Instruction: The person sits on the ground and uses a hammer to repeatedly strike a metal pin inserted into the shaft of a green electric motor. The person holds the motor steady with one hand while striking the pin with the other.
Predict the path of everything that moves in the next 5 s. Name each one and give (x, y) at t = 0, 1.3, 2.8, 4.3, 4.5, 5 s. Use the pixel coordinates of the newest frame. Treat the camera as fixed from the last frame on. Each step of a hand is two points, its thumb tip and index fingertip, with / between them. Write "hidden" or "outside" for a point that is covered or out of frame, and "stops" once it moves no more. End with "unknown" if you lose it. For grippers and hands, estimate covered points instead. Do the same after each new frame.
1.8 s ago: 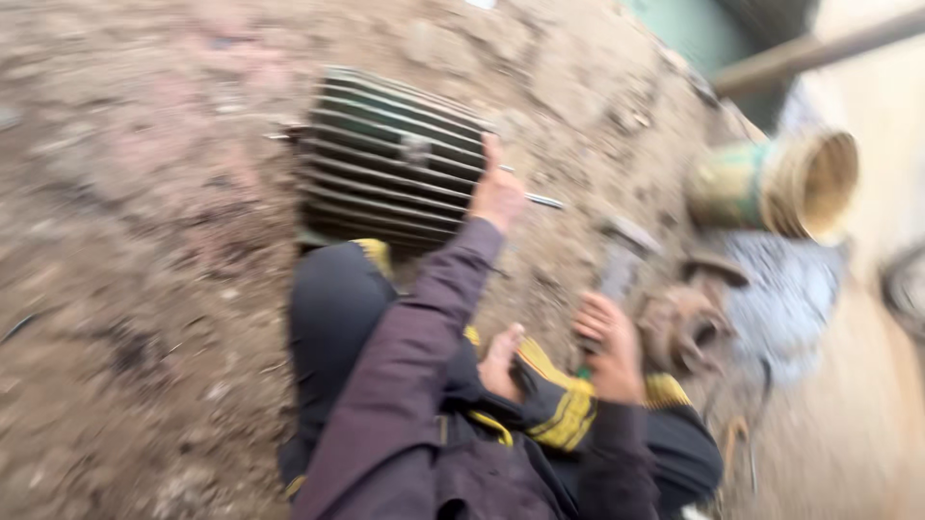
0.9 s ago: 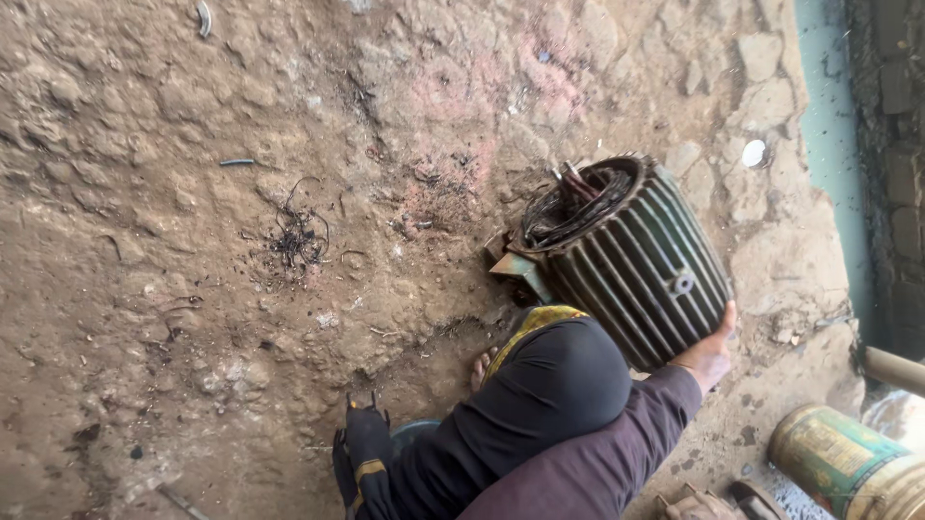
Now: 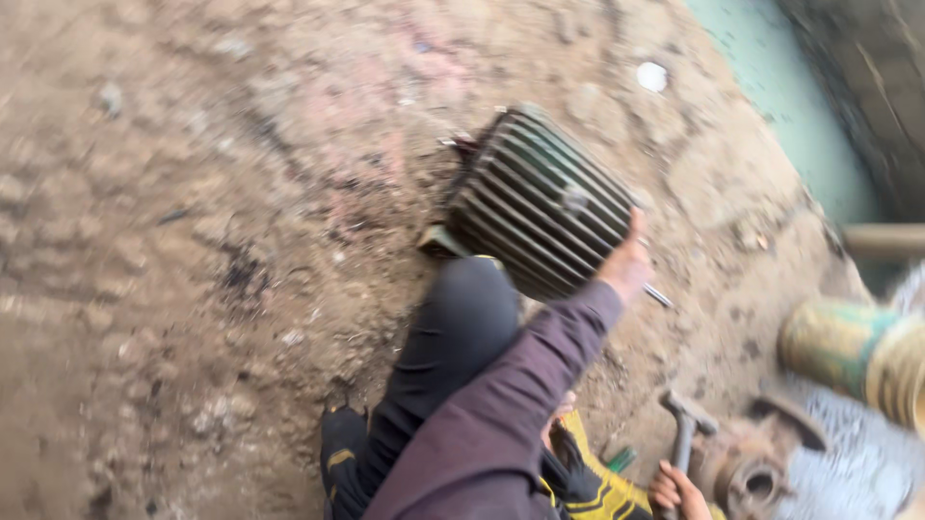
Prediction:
hammer: (684, 438) outside outside (707, 439) (700, 421) (670, 357)
long metal pin: (655, 295) (631, 288) stops
green finned electric motor: (542, 202) (511, 198) (508, 194) stops
left hand: (634, 269)/(628, 250) (618, 266)/(606, 267) (615, 266)/(604, 265) (609, 274)/(610, 262) (609, 272)/(610, 263) (616, 274)/(609, 264)
right hand: (656, 437)/(665, 450) outside (770, 506)/outside (678, 446)/(674, 459) (665, 426)/(661, 442) (631, 370)/(627, 377)

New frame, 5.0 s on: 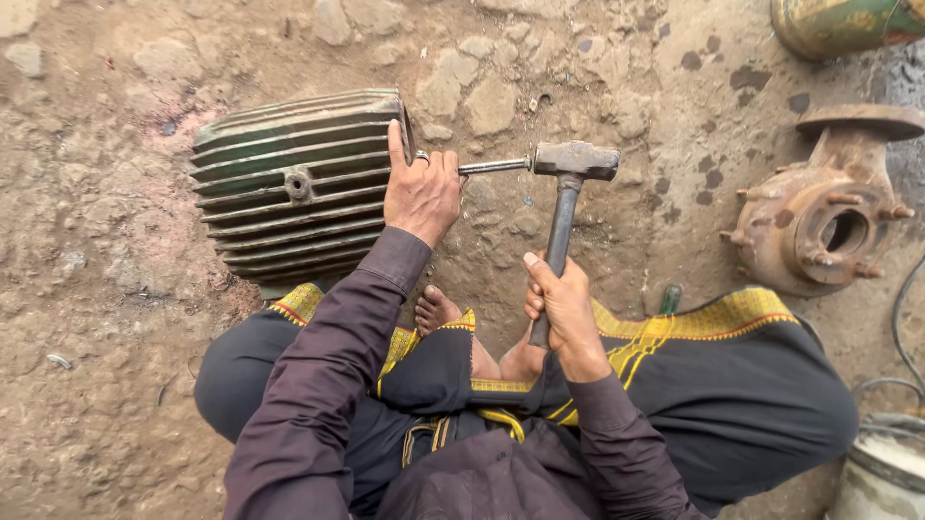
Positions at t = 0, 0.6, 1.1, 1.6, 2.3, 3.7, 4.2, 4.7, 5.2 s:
hammer: (565, 209) (728, 229) (585, 219) outside (652, 271) (698, 247) (711, 250) (585, 203) (599, 194)
left hand: (458, 173)/(442, 171) (452, 160)/(452, 161) (451, 160)/(451, 164) (450, 160)/(447, 169) (458, 167)/(438, 179) (449, 151)/(440, 147) (447, 152)/(435, 152) (446, 150)/(434, 153) (451, 156)/(433, 164)
right hand: (529, 256)/(538, 262) (697, 267)/(677, 279) (558, 255)/(562, 278) (895, 309)/(870, 326) (624, 300)/(633, 317) (660, 278)/(657, 294) (674, 284)/(667, 296) (555, 244)/(570, 266) (563, 234)/(558, 245)

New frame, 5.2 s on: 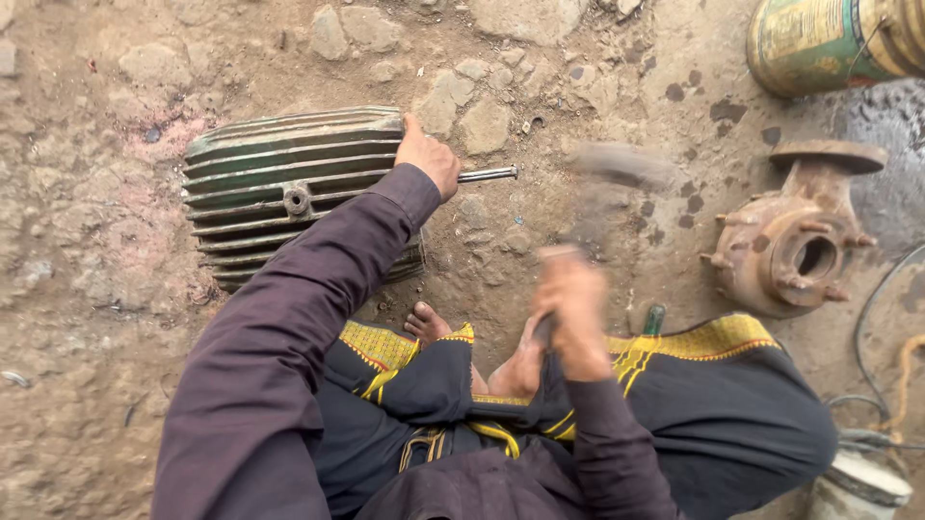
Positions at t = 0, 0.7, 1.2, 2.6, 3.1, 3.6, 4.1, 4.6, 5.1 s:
hammer: (596, 214) (659, 222) (812, 282) (841, 297) (670, 261) (550, 235) (820, 289) (793, 281) (627, 238)
left hand: (448, 172)/(430, 179) (440, 172)/(425, 177) (434, 180)/(420, 179) (433, 177)/(423, 190) (430, 178)/(420, 191) (429, 178)/(421, 189) (426, 180)/(420, 195) (427, 181)/(419, 197) (431, 172)/(423, 183)
right hand: (561, 252)/(555, 262) (580, 255)/(587, 259) (737, 289)/(738, 311) (771, 302)/(771, 324) (634, 304)/(648, 323) (530, 280)/(542, 291) (721, 283)/(718, 296) (722, 307)/(722, 320) (586, 288)/(598, 305)

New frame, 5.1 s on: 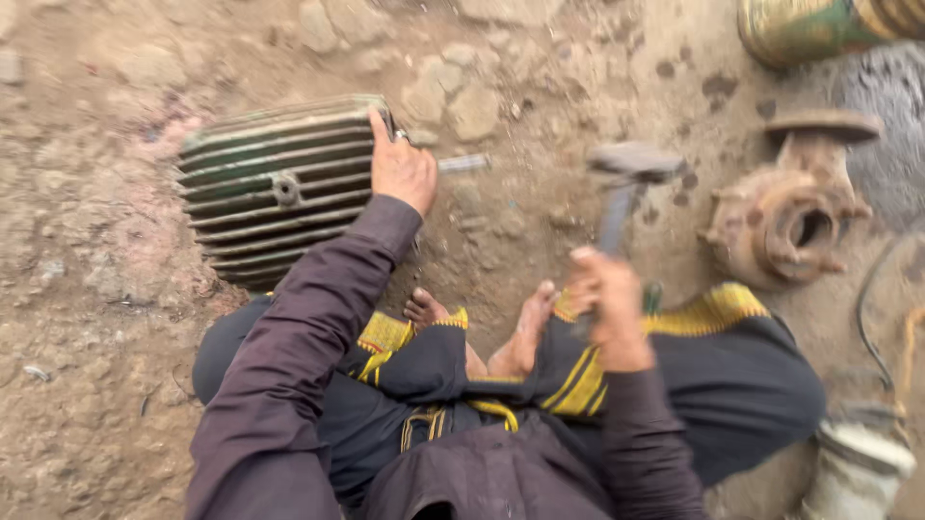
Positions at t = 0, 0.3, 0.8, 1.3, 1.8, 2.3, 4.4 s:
hammer: (617, 209) (825, 246) (576, 183) (645, 219) (642, 200) (626, 207) (630, 246)
long metal pin: (457, 163) (444, 162) (444, 162) (444, 162) (435, 166) (459, 176) (468, 179)
left hand: (425, 155)/(418, 166) (407, 150)/(385, 116) (371, 137)/(345, 111) (387, 135)/(369, 105) (476, 171)/(458, 160) (448, 182)/(437, 168) (436, 178)/(437, 178)
right hand: (579, 260)/(591, 277) (787, 255)/(766, 276) (557, 216)/(571, 228) (617, 264)/(629, 272) (613, 250)/(620, 256) (599, 259)/(610, 265) (571, 280)/(569, 270)

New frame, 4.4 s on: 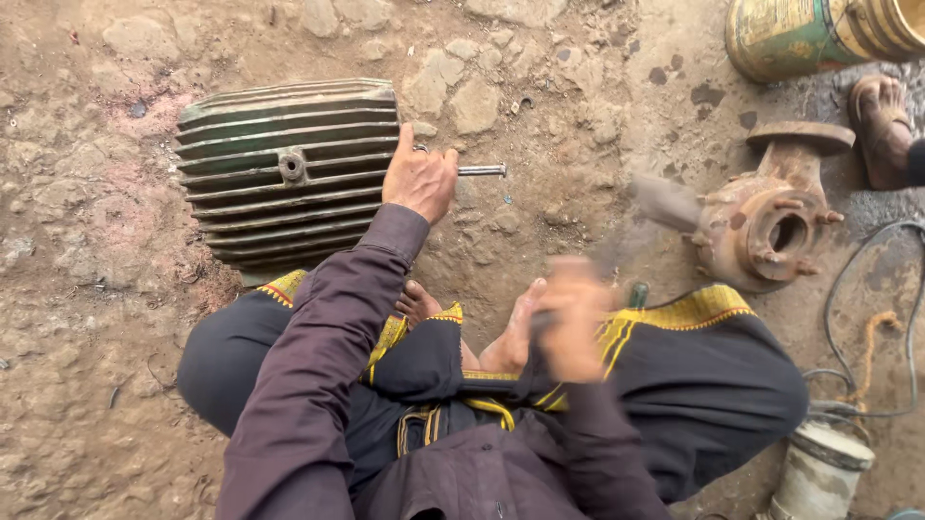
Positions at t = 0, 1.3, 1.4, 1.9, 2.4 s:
hammer: (632, 238) (643, 225) (541, 214) (758, 258) (820, 250)
left hand: (439, 168)/(439, 168) (428, 159)/(455, 103) stops
right hand: (573, 271)/(570, 261) (600, 266)/(597, 266) (547, 265)/(555, 273) (669, 264)/(662, 256) (733, 258)/(728, 266)

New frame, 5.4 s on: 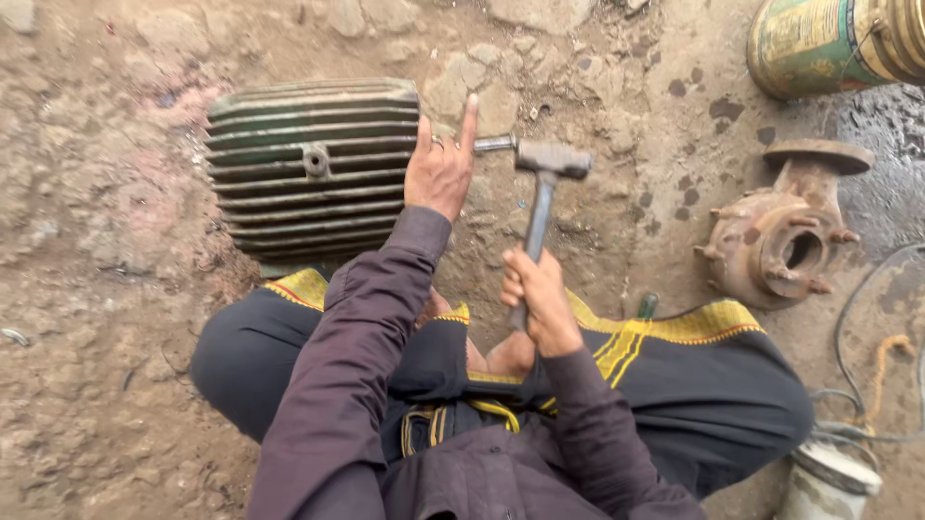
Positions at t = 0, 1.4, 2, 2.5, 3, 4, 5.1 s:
hammer: (542, 202) (496, 223) (901, 306) (655, 227) (768, 283) (890, 311) (670, 262)
long metal pin: (486, 144) (487, 156) (489, 156) (488, 155) (487, 155) (486, 153) (488, 179)
left hand: (446, 152)/(476, 103) (443, 148)/(474, 98) (448, 149)/(476, 97) (444, 148)/(474, 94) (444, 150)/(473, 95) (443, 148)/(473, 95) (485, 182)/(481, 143)
right hand: (521, 259)/(529, 261) (497, 273)/(500, 277) (834, 280)/(839, 298) (614, 282)/(620, 278) (725, 288)/(726, 304) (832, 275)/(828, 288) (646, 259)/(660, 268)

